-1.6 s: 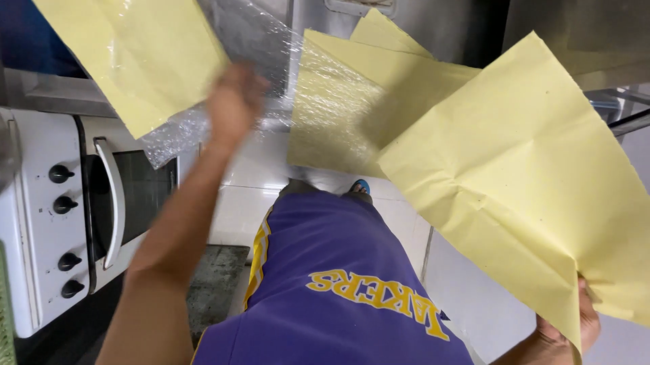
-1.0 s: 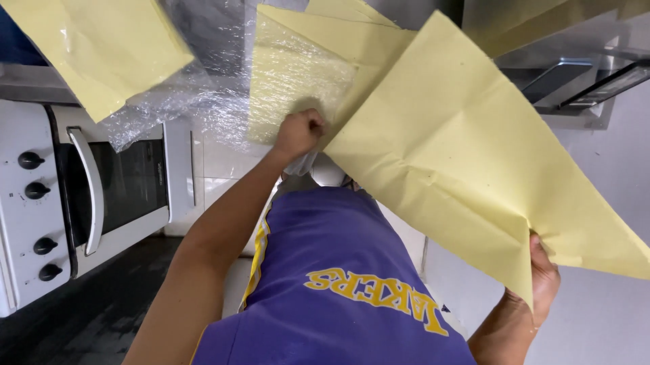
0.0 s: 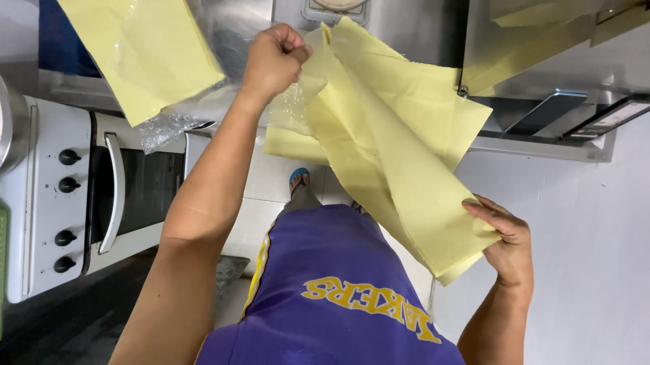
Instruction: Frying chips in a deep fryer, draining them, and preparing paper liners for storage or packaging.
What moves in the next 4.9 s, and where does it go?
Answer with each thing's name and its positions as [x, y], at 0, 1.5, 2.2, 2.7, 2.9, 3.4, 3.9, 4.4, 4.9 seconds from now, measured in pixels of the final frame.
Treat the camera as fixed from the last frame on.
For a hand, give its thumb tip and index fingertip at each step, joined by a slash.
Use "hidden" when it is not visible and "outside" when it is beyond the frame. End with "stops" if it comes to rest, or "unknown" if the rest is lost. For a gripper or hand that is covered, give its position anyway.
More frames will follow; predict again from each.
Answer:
yellow paper sheet: [391, 162] [383, 149] [359, 140] [324, 131] [323, 124] [323, 119] [323, 114] [330, 120] [319, 131]
clear plastic bag: [300, 86] [305, 71] [300, 92] [304, 116] [314, 121] [312, 103] [312, 101] [326, 117] [327, 132]
left hand: [310, 49]/[300, 53] [370, 114]/[371, 113] [374, 155]/[377, 156] [370, 174]/[374, 176] [381, 181]/[384, 184] [378, 182]/[379, 186] [386, 208]/[391, 208] [402, 207]/[411, 204] [417, 222]/[425, 220]
right hand: [464, 227]/[467, 207] [436, 216]/[428, 205] [419, 206]/[404, 199] [394, 200]/[397, 191] [385, 182]/[378, 184] [378, 179]/[362, 184] [393, 187]/[396, 164] [411, 181]/[413, 174] [409, 185]/[407, 177]

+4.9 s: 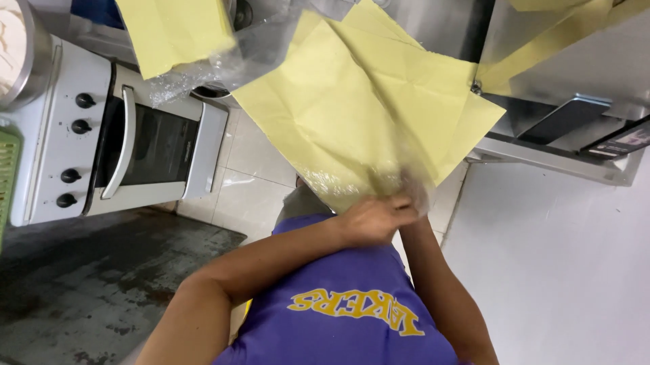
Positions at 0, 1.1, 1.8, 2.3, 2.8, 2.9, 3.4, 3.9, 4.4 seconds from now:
yellow paper sheet: [325, 117] [332, 103] [305, 76] [304, 82] [311, 93] [310, 91] [330, 87] outside outside
clear plastic bag: [330, 117] [353, 124] [333, 103] [333, 106] [338, 116] [337, 114] [359, 119] [225, 30] [167, 28]
left hand: [403, 218]/[411, 218] [325, 151]/[318, 156] [237, 65]/[237, 80] [233, 67]/[231, 79] [222, 72]/[233, 76] [227, 72]/[243, 81] [307, 130]/[318, 141] [184, 54]/[179, 43] [120, 40]/[107, 28]
right hand: [408, 185]/[408, 177] [390, 179]/[388, 165] [436, 203]/[431, 188] [441, 201]/[436, 197] [455, 196]/[450, 194] [458, 194]/[452, 190] [479, 233]/[460, 238] [248, 166]/[242, 133] [346, 161]/[354, 155]

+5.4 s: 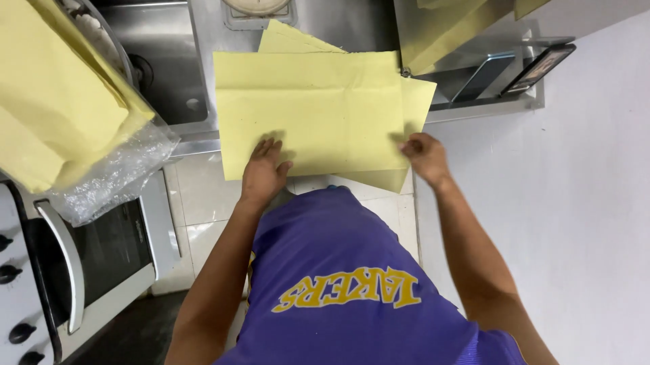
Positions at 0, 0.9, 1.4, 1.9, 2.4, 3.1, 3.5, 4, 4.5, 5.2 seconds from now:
long folded yellow paper sheet: [310, 114] [313, 125] [293, 138] [176, 66] [289, 100] [284, 111] [286, 112] [263, 98] [203, 100] [119, 70]
left hand: [289, 163]/[279, 142] [226, 148]/[216, 148] [203, 151]/[202, 151] [288, 151]/[276, 147] [339, 180]/[331, 174] [337, 178]/[328, 170] [324, 166]/[323, 161] [115, 57]/[107, 73] outside [158, 136]/[162, 136]
right hand: [400, 144]/[409, 137] [385, 165]/[382, 156] [377, 170]/[375, 157] [335, 149]/[328, 140] [345, 160]/[341, 164] [338, 157]/[334, 163] [334, 159]/[328, 161] [391, 149]/[396, 153] [407, 133]/[412, 129] [174, 124]/[172, 118]

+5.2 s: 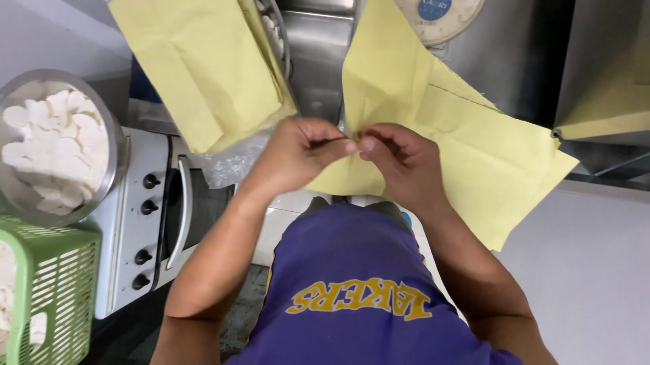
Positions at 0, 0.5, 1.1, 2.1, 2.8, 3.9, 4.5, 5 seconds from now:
long folded yellow paper sheet: [391, 101] [449, 137] [476, 149] [364, 123] [290, 113] [182, 118] [315, 93] [315, 83]
left hand: [352, 147]/[352, 148] [464, 188]/[455, 186] [487, 199]/[485, 192] [286, 128]/[295, 122] [215, 121]/[223, 119] outside/[21, 190] [191, 148]/[194, 144] [220, 157]/[218, 161]
right hand: [365, 140]/[362, 134] [444, 203]/[456, 187] [518, 204]/[513, 204] [381, 161]/[370, 142] [342, 161]/[310, 145] [374, 109]/[353, 89] [339, 123]/[337, 124] [374, 111]/[338, 122]

